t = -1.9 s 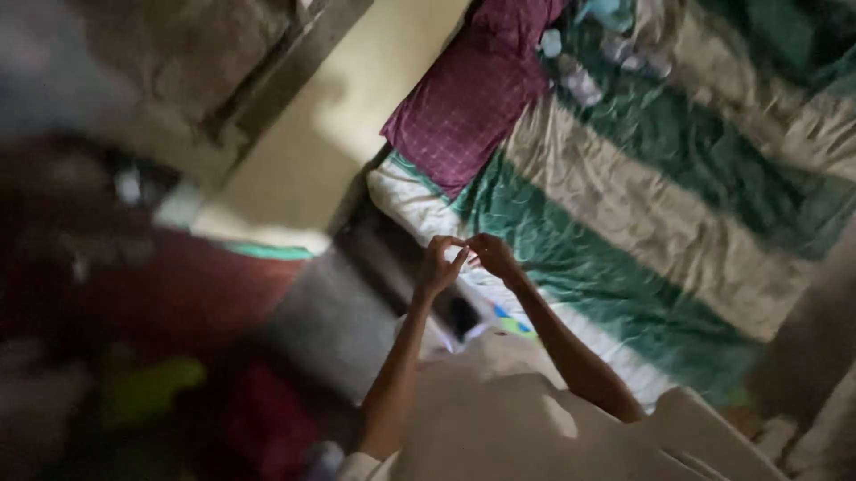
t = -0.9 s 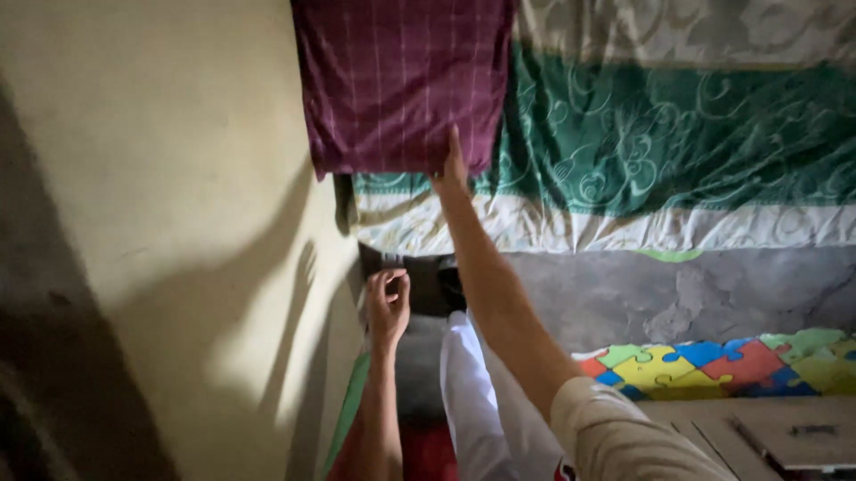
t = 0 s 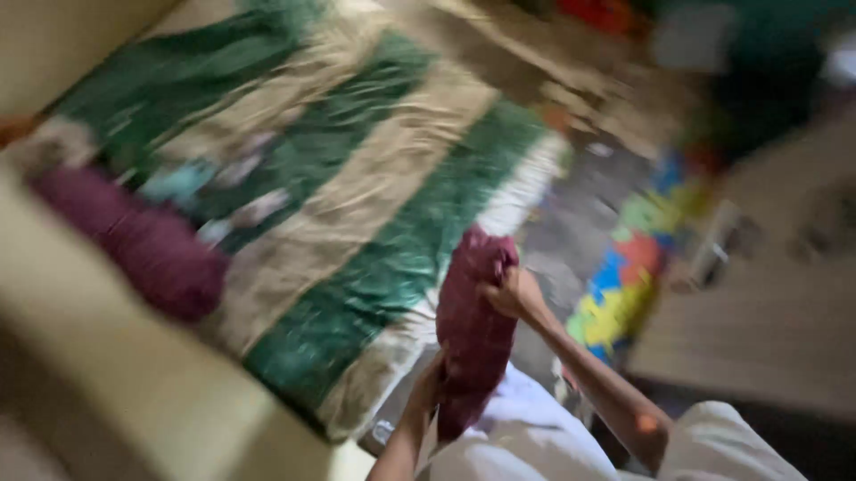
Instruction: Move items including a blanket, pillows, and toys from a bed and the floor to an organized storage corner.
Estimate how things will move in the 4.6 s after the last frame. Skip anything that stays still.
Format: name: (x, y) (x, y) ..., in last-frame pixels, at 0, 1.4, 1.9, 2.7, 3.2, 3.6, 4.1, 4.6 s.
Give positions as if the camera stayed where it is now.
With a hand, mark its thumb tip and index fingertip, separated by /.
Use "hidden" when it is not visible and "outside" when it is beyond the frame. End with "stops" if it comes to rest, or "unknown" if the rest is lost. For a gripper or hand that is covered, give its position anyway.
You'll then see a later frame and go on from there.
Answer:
maroon checked pillow: (475, 327) (816, 14) outside outside outside outside hidden hidden
left hand: (453, 366)/(470, 360) outside outside outside outside outside outside/(672, 2) (596, 155)/(586, 163)
right hand: (481, 291)/(505, 291) outside/(837, 50) outside outside outside outside (657, 7)/(646, 15) (576, 154)/(567, 154)

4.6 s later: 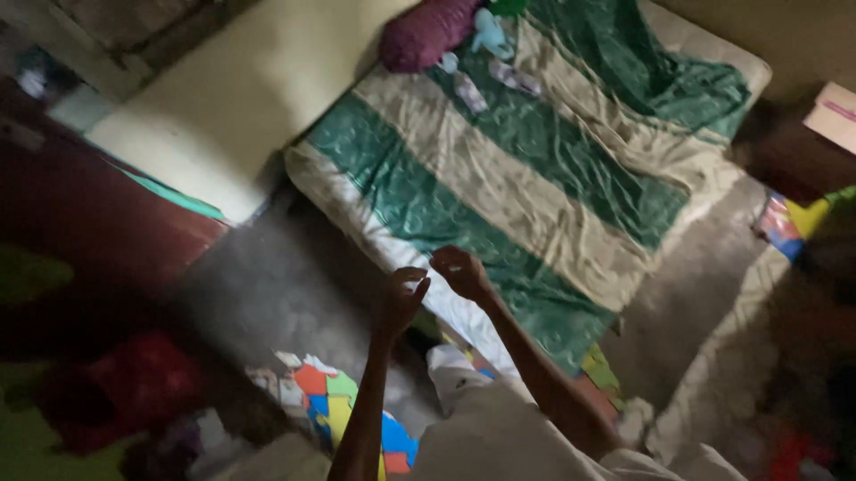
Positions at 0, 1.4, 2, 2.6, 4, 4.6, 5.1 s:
long maroon checked bolster: (431, 29) (431, 29) (451, 12) (438, 45) (517, 87) (506, 143) (512, 133)
small grey patterned baby bolster: (468, 91) (468, 91) (468, 91) (468, 91) (468, 91) (472, 112) (500, 106)
small grey patterned baby bolster: (515, 77) (515, 77) (515, 77) (515, 77) (515, 77) (515, 77) (519, 95)
left hand: (427, 281)/(423, 274) (415, 14)/(418, 9) (420, 36)/(408, 21) (420, 45)/(406, 41) (434, 62)/(433, 61) (467, 116)/(476, 112) (493, 95)/(497, 92)
right hand: (433, 263)/(436, 257) (438, 35)/(444, 42) (447, 56)/(442, 62) (427, 77)/(426, 83) (479, 85)/(486, 94) (455, 131)/(458, 140) (457, 119)/(464, 126)

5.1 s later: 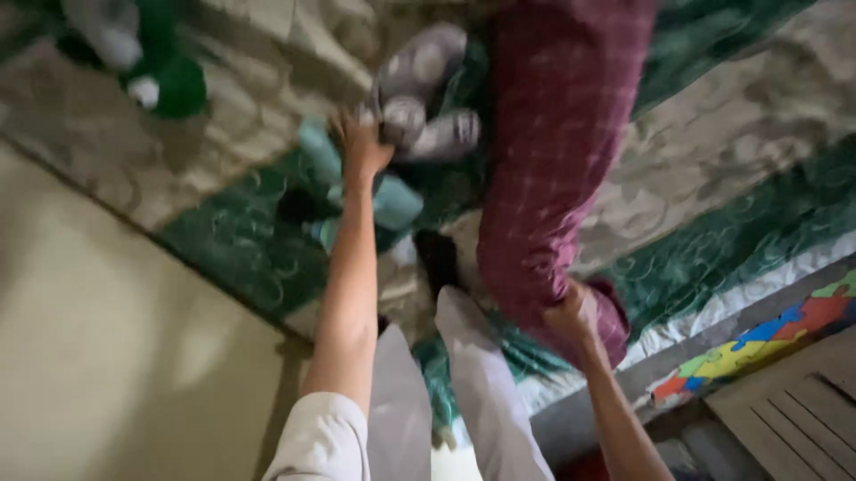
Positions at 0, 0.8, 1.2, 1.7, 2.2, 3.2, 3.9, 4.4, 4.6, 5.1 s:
long maroon checked bolster: (555, 154) outside outside outside outside outside outside outside stops
small grey patterned baby bolster: (439, 135) (506, 374) outside outside hidden outside outside outside outside outside
small grey patterned baby bolster: (415, 73) (547, 368) outside outside outside outside outside outside outside outside
left hand: (396, 137)/(381, 117) (461, 347)/(459, 318) outside outside outside outside outside outside outside outside
right hand: (538, 298)/(548, 280) outside outside outside outside outside outside outside outside outside

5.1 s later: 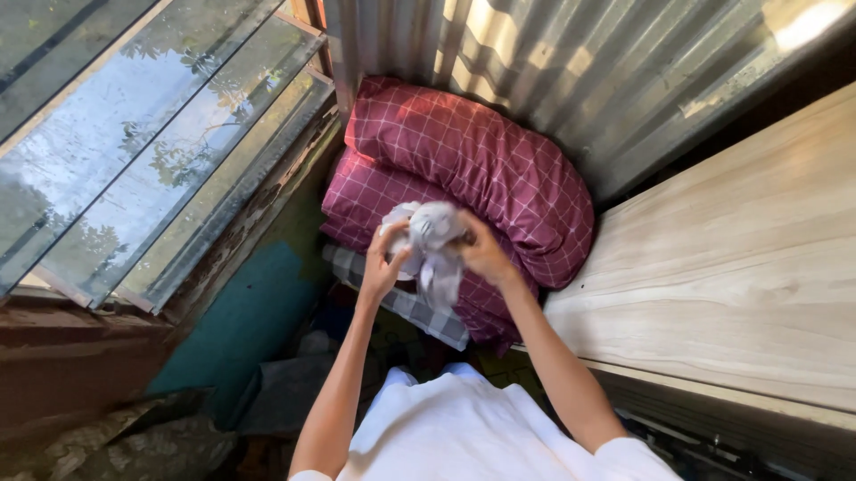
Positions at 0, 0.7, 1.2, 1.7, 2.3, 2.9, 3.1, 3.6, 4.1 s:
small grey patterned baby bolster: (439, 247) (520, 164) (520, 164) (520, 164) hidden hidden hidden hidden hidden
small grey patterned baby bolster: (401, 234) (382, 230) (481, 135) (487, 149) hidden hidden hidden hidden hidden
left hand: (416, 251)/(409, 225) (389, 244)/(395, 221) (452, 251)/(449, 213) (467, 278)/(473, 268) outside outside outside outside outside
right hand: (446, 249)/(446, 215) (459, 166)/(480, 173) (477, 146)/(500, 108) (471, 213)/(480, 203) outside outside outside outside outside

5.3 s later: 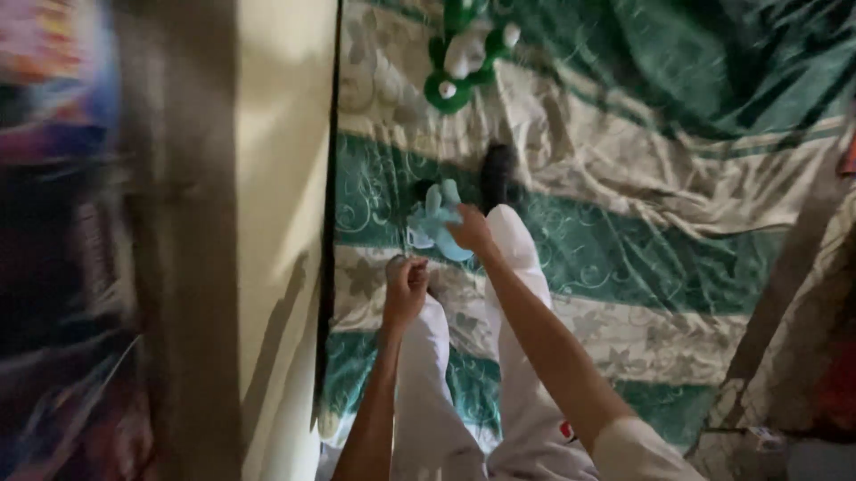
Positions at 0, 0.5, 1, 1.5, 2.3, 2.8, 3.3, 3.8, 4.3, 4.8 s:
light blue plush toy: (448, 223) (458, 234) (450, 101) (452, 25) outside outside outside outside outside outside
green plush bear: (465, 53) (465, 53) (465, 53) (465, 53) (451, 59) (585, 121) outside outside outside outside
left hand: (427, 269)/(424, 261) (425, 230)/(422, 232) (465, 104)/(463, 118) (421, 36)/(411, 16) outside (537, 12)/outside outside outside outside outside
right hand: (446, 222)/(454, 204) (453, 210)/(447, 206) (482, 161)/(478, 142) (454, 103)/(458, 110) (460, 70)/(465, 73) (611, 182)/(602, 175) (838, 393)/(822, 374) (838, 442)/(846, 437) outside outside

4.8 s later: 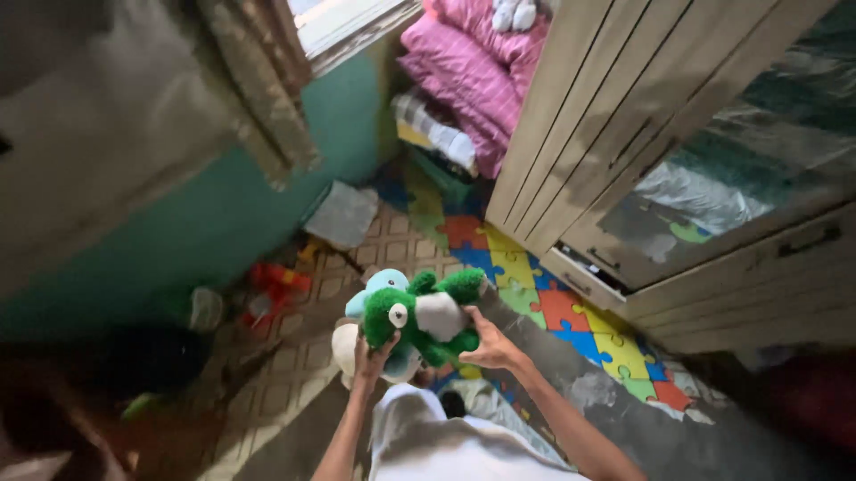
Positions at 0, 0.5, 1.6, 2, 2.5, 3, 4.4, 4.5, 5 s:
light blue plush toy: (380, 287) (405, 137) (424, 44) (458, 11) outside outside outside outside (554, 14)
green plush bear: (425, 315) (436, 149) outside outside stops
cream plush ram with brown horns: (358, 354) (387, 186) (398, 41) outside outside outside outside outside outside
left hand: (398, 334)/(387, 317) (413, 163)/(405, 156) (412, 38)/(408, 47) outside/(446, 5) outside/(462, 2) outside outside outside outside
right hand: (460, 356)/(460, 311) (453, 188)/(462, 164) outside outside/(475, 16) outside outside/(502, 10) outside outside (571, 15)/(578, 14)

